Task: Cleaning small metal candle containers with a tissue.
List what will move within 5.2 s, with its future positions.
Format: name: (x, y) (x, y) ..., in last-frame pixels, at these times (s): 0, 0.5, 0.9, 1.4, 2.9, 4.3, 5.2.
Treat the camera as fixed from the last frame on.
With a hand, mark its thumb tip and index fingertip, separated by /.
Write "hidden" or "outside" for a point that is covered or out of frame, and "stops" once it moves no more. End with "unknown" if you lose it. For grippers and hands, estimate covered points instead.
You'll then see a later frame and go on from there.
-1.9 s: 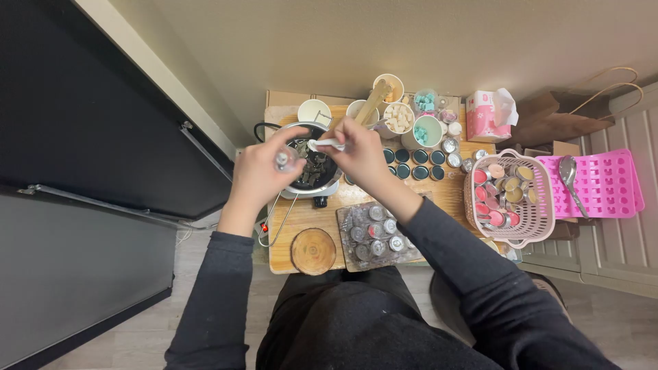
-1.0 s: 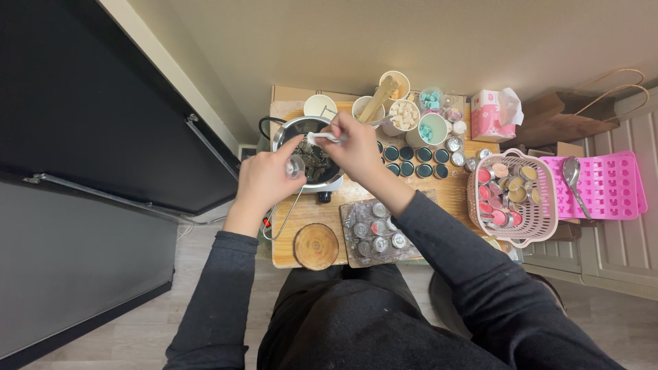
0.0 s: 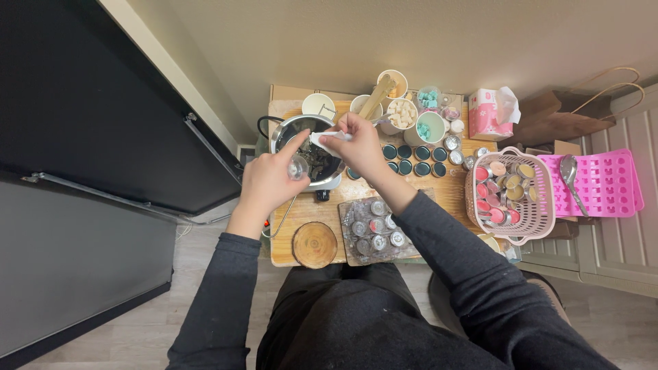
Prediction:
white tissue: (327, 138) (338, 138) (410, 175) (456, 224) (487, 221) (493, 263) (495, 262)
small round candle container: (297, 168) (294, 170) (360, 207) hidden hidden (427, 240) (427, 240)
small round candle container: hidden hidden hidden (373, 210) (408, 209) (473, 248) (466, 243)
left hand: (307, 178)/(307, 132) (323, 180)/(306, 164) (376, 217)/(357, 193) (383, 223)/(376, 200) (415, 220)/(405, 200) (486, 255)/(485, 232) (488, 254)/(482, 234)
right hand: (322, 138)/(345, 135) (333, 139)/(339, 122) (406, 174)/(404, 168) (452, 221)/(448, 216) (483, 217)/(476, 214) (501, 262)/(482, 251) (500, 262)/(489, 250)

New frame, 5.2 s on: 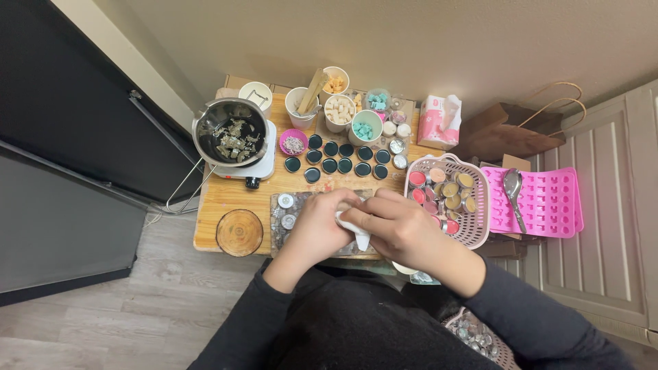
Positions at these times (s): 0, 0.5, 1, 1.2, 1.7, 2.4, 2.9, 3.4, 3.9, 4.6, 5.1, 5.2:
white tissue: (356, 228) (359, 230) (358, 231) (359, 228) (364, 220) (367, 207) (407, 192) (385, 214) (351, 223) (360, 216) (403, 188) (404, 191)
left hand: (365, 226)/(361, 205) (366, 243)/(365, 220) (352, 233)/(354, 220) (357, 228)/(348, 220) (346, 219)/(344, 211) (339, 201)/(343, 194) (375, 228)/(361, 208) (377, 238)/(372, 213) (367, 237)/(363, 207) (353, 217)/(354, 202) (372, 222)/(350, 201) (372, 224)/(349, 201)
right hand: (367, 231)/(345, 213) (374, 232)/(349, 220) (372, 232)/(363, 218) (358, 233)/(350, 226) (352, 223)/(350, 227) (365, 203)/(364, 210) (394, 188)/(390, 183) (379, 214)/(370, 198) (360, 220)/(352, 207) (357, 223)/(353, 212) (390, 197)/(388, 192) (389, 202)/(387, 194)

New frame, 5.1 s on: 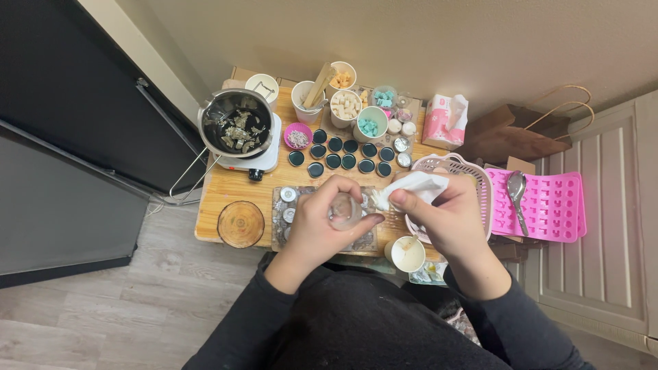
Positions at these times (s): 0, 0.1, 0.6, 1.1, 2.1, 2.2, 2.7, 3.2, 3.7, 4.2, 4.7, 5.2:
white tissue: (411, 188) (411, 191) (417, 192) (414, 200) (431, 200) (434, 200) (435, 199) (425, 227) (371, 220) (363, 209) (366, 219) (378, 220)
small round candle container: (343, 211) (342, 211) (307, 194) hidden hidden hidden hidden (311, 198) stops
small round candle container: (332, 196) (332, 196) (332, 196) (332, 196) (332, 196) (337, 194) (356, 190) (380, 208) (370, 212) (365, 219) hidden hidden
left hand: (378, 220)/(357, 198) (379, 222)/(356, 198) (323, 203)/(314, 181) (322, 203)/(310, 178) (339, 205)/(329, 188) (340, 204)/(329, 187) (359, 206)/(357, 182) (389, 230)/(377, 190) (382, 229)/(379, 204) (380, 225)/(380, 203) (375, 222)/(378, 206) (384, 225)/(379, 204)
right hand: (398, 196)/(395, 191) (396, 201)/(394, 193) (407, 196)/(406, 191) (404, 203)/(400, 201) (426, 204)/(418, 203) (432, 204)/(423, 205) (427, 206)/(424, 190) (412, 241)/(412, 214) (392, 235)/(380, 220) (374, 217)/(373, 203) (364, 225)/(362, 211) (373, 230)/(366, 214)

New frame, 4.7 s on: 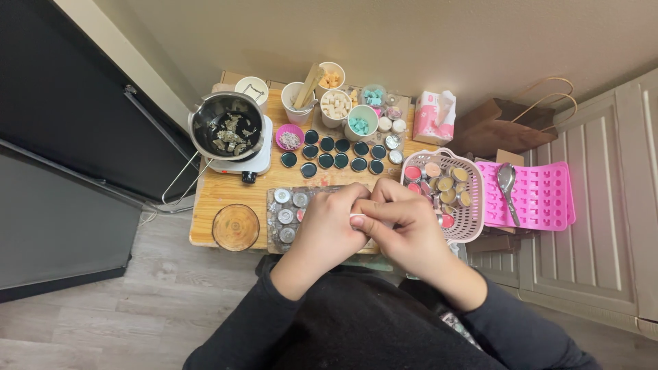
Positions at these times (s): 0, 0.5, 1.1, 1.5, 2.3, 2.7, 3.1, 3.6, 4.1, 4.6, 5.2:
white tissue: (357, 218) (368, 217) (353, 228) (360, 229) (351, 224) (359, 215) (356, 220) (359, 219) (354, 235) (364, 237) (380, 240)
small round candle container: hidden hidden hidden (357, 212) (355, 207) (354, 205) (354, 205) (354, 206) hidden hidden (361, 243)
left hand: (366, 220)/(368, 203) (375, 223)/(369, 201) (367, 230)/(367, 213) (373, 247)/(380, 210) (365, 228)/(357, 211) (374, 230)/(372, 191) (362, 218)/(356, 201) (373, 235)/(375, 199) (366, 247)/(362, 234) (356, 293)/(369, 283) (374, 258)/(380, 241)
right hand: (354, 223)/(352, 210) (364, 228)/(356, 213) (363, 232)/(350, 222) (378, 229)/(355, 227) (360, 226)/(346, 217) (368, 220)/(359, 214) (357, 224)/(349, 215) (366, 224)/(356, 217) (365, 234)/(347, 229) (386, 280)/(382, 262) (400, 239)/(379, 226)

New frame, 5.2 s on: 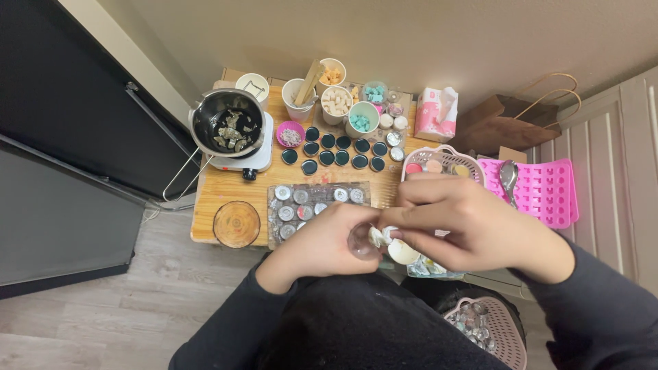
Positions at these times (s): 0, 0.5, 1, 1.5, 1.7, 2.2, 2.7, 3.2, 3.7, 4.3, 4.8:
white tissue: (381, 236) (368, 224) (356, 214) (361, 227) (397, 211) (404, 209) (398, 216) (398, 214) (391, 202) (380, 203) (384, 206)
small round candle container: (363, 239) (360, 230) (357, 222) (359, 218) (359, 216) (327, 205) (317, 191) (323, 189) stops
left hand: (376, 255)/(382, 238) (375, 239)/(374, 221) (370, 226)/(367, 209) (357, 225)/(359, 207) (366, 216)/(363, 199) (359, 216)/(321, 186) (323, 202)/(318, 178) (325, 198)/(323, 175) (377, 214)/(373, 193) (371, 200)/(369, 193) (378, 198)/(369, 182)
right hand: (402, 236)/(381, 223) (386, 250)/(369, 231) (382, 238)/(362, 207) (366, 234)/(362, 230) (396, 213)/(381, 210) (405, 202)/(394, 202) (397, 210)/(390, 212) (399, 210)/(391, 211) (397, 200)/(391, 197) (393, 210)/(399, 181) (396, 209)/(394, 199)

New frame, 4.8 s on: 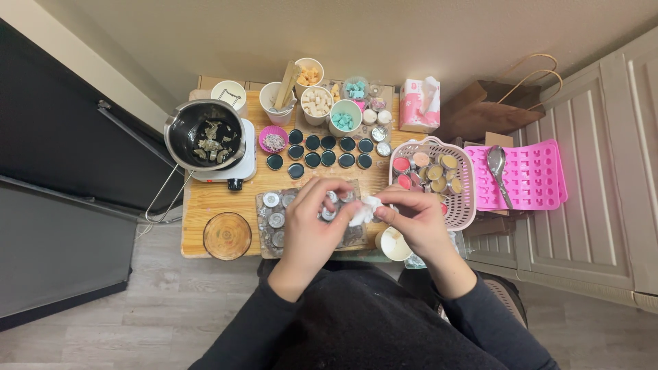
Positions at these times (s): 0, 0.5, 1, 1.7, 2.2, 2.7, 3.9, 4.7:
white tissue: (365, 211) (365, 201) (382, 193) (391, 193) (386, 194) (366, 201) hidden (342, 225)
small round candle container: (328, 197) (328, 197) (328, 197) (328, 197) (329, 194) (343, 205) (336, 223) hidden
left hand: (357, 204)/(347, 189) (361, 201)/(360, 191) (343, 189)/(335, 179) (339, 206)/(321, 191) (335, 204)/(324, 187) (363, 217)/(361, 191) (354, 240)/(355, 217) (340, 218)/(336, 211)
right hand: (378, 212)/(375, 202) (374, 204)/(372, 190) (387, 196)/(383, 187) (396, 196)/(391, 188) (390, 197)/(386, 189) (372, 201)/(363, 193) (361, 235)/(338, 229) (343, 228)/(335, 220)

